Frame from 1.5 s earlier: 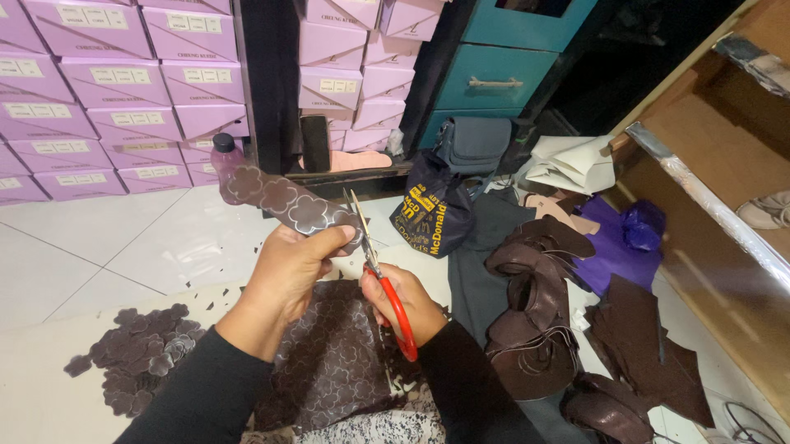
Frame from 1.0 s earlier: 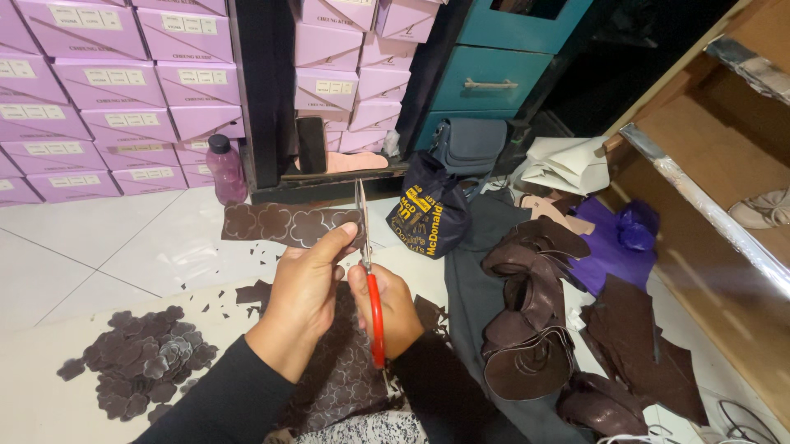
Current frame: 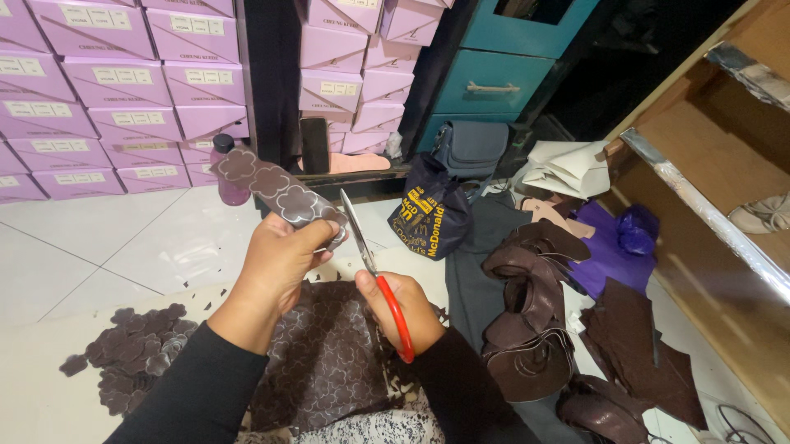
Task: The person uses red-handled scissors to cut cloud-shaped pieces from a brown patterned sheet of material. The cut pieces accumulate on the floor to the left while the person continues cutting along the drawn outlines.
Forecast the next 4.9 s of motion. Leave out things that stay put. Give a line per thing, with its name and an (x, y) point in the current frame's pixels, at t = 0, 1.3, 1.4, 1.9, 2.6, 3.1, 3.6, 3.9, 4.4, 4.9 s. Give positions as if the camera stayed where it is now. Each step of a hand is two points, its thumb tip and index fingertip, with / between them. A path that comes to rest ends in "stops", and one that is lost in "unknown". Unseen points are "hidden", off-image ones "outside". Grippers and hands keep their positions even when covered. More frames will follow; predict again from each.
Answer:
brown patterned leather strip: (279, 194) (347, 177) (349, 176) (351, 177) (348, 192) (323, 187) (322, 193) (322, 192) (335, 187) (341, 174)
left hand: (332, 223)/(328, 214) (348, 230)/(347, 191) (349, 230)/(349, 190) (350, 230)/(350, 188) (346, 224)/(342, 220) (349, 238)/(355, 222) (353, 233)/(355, 220) (351, 235)/(358, 222) (350, 232)/(347, 186) (343, 238)/(336, 173)
right hand: (361, 273)/(372, 308) (365, 282)/(364, 304) (366, 279)/(367, 306) (366, 282)/(366, 303) (365, 289)/(365, 302) (370, 288)/(367, 302) (372, 280)/(376, 305) (373, 282)/(373, 306) (370, 282)/(374, 309) (364, 292)/(364, 311)

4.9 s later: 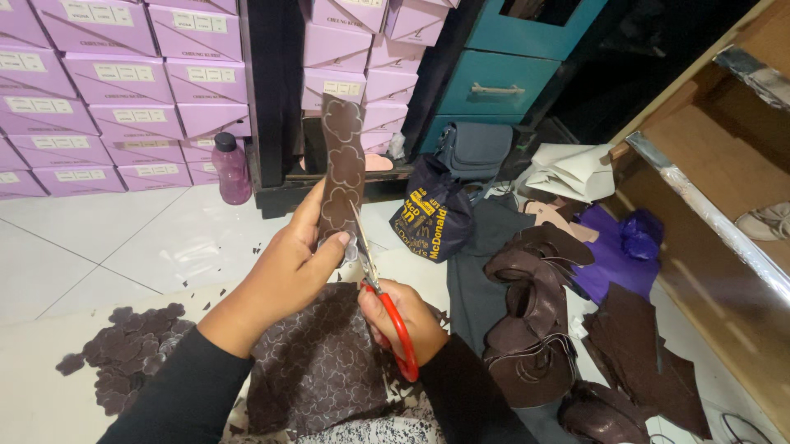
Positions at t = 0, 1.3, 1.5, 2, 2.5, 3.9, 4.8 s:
brown patterned leather strip: (343, 175) (349, 176) (349, 176) (346, 175) (374, 177) (365, 211) (380, 216)
left hand: (344, 240)/(338, 174) (347, 244)/(344, 172) (347, 243)/(342, 171) (345, 243)/(341, 172) (357, 233)/(353, 208) (329, 229)/(335, 234) (347, 230)/(362, 226)

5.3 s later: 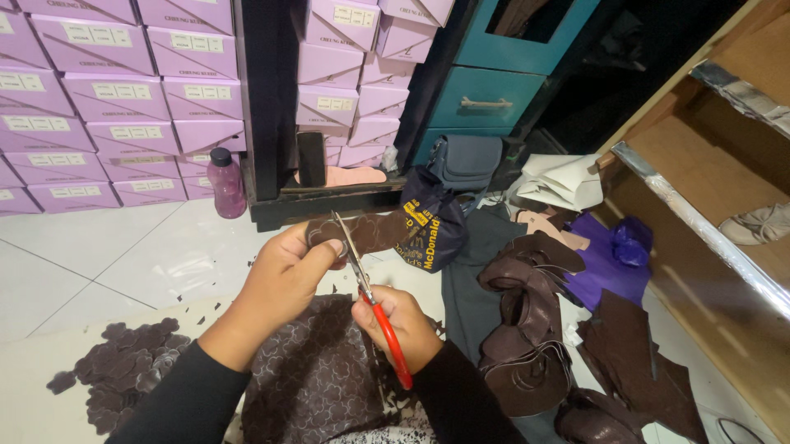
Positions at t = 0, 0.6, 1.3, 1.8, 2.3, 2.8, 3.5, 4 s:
left hand: (336, 244)/(351, 243) (337, 245)/(349, 240) (346, 243)/(353, 248) (337, 241)/(346, 240) (333, 241)/(345, 237) (332, 247)/(339, 250) (338, 241)/(355, 223) (339, 241)/(352, 231)

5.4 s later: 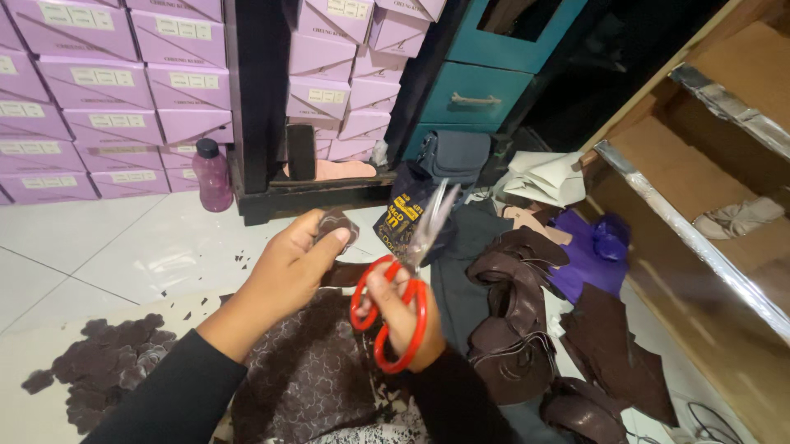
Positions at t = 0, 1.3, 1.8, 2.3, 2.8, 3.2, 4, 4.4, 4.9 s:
red-handled scissors: (406, 269) (381, 261) (381, 256) (384, 260) (349, 301) (346, 301) stops
brown patterned leather strip: (347, 274) (311, 329) (303, 316) (316, 342) stops
small cloud-shaped brown leather piece: (337, 229) (341, 260) (337, 254) (330, 253) (316, 241) (313, 235) stops
left hand: (341, 238)/(348, 242) (292, 274)/(300, 276) (296, 268)/(274, 279) (334, 264)/(329, 274) (319, 253)/(311, 274) (315, 247)/(316, 265) (314, 247)/(324, 253) stops
right hand: (376, 275)/(367, 285) (351, 269)/(355, 267) (350, 263)/(350, 263) (351, 274)/(350, 273) (330, 309)/(328, 323) (328, 304)/(326, 319) (328, 301)/(335, 326) (326, 305)/(322, 321) (329, 303)/(329, 324)

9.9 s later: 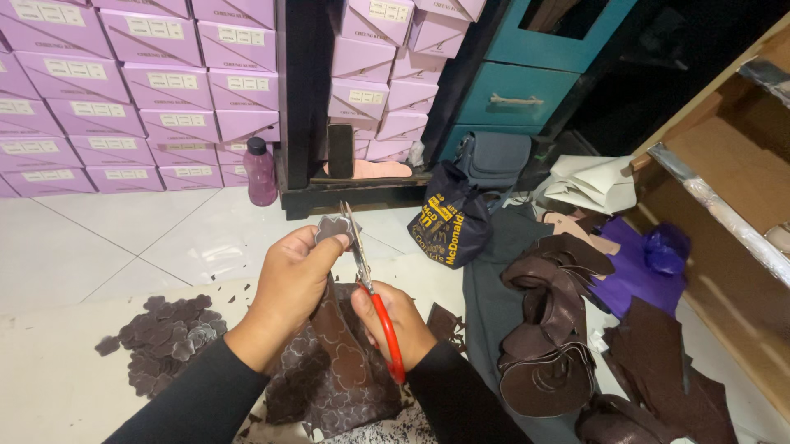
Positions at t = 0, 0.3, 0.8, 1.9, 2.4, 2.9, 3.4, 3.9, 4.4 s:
brown patterned leather strip: (338, 337) (338, 337) (333, 336) (313, 339) (311, 342) (315, 340) (321, 339) (335, 341) (335, 337)
small cloud-shaped brown leather piece: (333, 232) (332, 230) (329, 232) (330, 236) (332, 240) (334, 238) (343, 241) stops

